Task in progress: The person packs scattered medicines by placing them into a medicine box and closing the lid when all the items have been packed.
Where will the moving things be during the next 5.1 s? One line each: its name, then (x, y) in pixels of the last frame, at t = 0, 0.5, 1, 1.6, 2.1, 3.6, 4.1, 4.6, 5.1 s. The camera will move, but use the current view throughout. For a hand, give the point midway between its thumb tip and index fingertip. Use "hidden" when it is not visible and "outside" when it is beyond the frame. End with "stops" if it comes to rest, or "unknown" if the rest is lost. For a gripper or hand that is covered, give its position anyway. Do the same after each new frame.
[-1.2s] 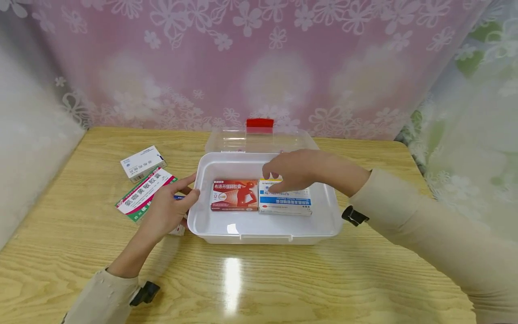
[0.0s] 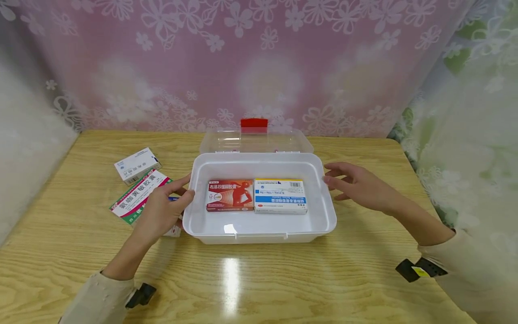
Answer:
right hand: (328, 173) (323, 182) (324, 182) (323, 184) (323, 183) stops

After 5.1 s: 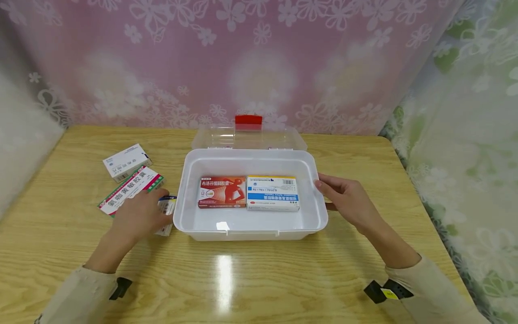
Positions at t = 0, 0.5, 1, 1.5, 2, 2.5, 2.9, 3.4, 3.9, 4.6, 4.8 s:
small white and yellow medicine carton with dark blue end: (163, 215) (147, 194) (155, 159) (211, 167) (227, 192) (222, 213) (219, 217) (216, 218) stops
left hand: (181, 205) (160, 187) (171, 154) (227, 169) (242, 194) (239, 214) (236, 218) (233, 220) (232, 217) (228, 185) (212, 169)

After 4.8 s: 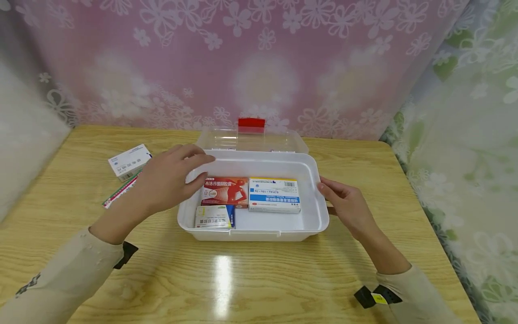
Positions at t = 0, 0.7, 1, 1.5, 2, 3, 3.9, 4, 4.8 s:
left hand: (216, 169) (160, 168) (158, 177) (158, 186) (161, 186) (161, 186) (161, 187) (162, 187) (157, 175)

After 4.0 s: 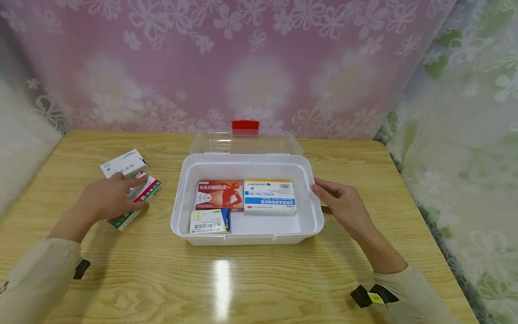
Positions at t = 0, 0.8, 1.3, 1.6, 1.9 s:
white medicine carton with green and magenta stripes: (130, 200) (125, 189) (136, 169) (149, 154) (182, 150)
left hand: (155, 192) (150, 179) (161, 163) (172, 157) (203, 158)

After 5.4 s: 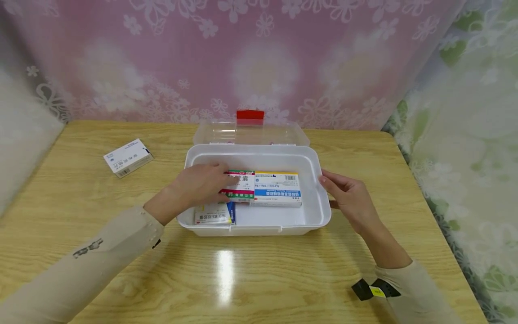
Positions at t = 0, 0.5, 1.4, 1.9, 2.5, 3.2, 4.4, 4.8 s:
left hand: (239, 193) (240, 192) (245, 177) (202, 138) (153, 143) (150, 157) (151, 157) (153, 153)

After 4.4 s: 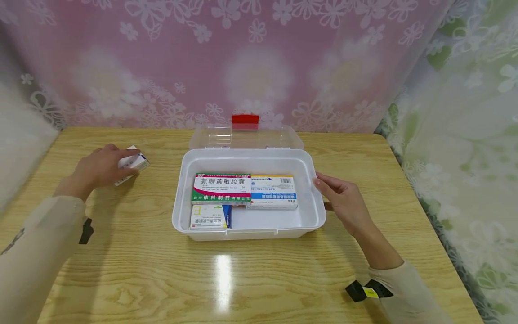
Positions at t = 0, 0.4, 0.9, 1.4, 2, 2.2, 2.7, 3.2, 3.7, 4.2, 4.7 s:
small white medicine carton: (125, 165) (128, 162) (135, 145) (161, 144) (218, 182) (227, 190) (226, 208) (220, 214) (218, 215) stops
left hand: (146, 162) (148, 158) (154, 146) (181, 150) (231, 187) (240, 196) (240, 212) (235, 218) stops

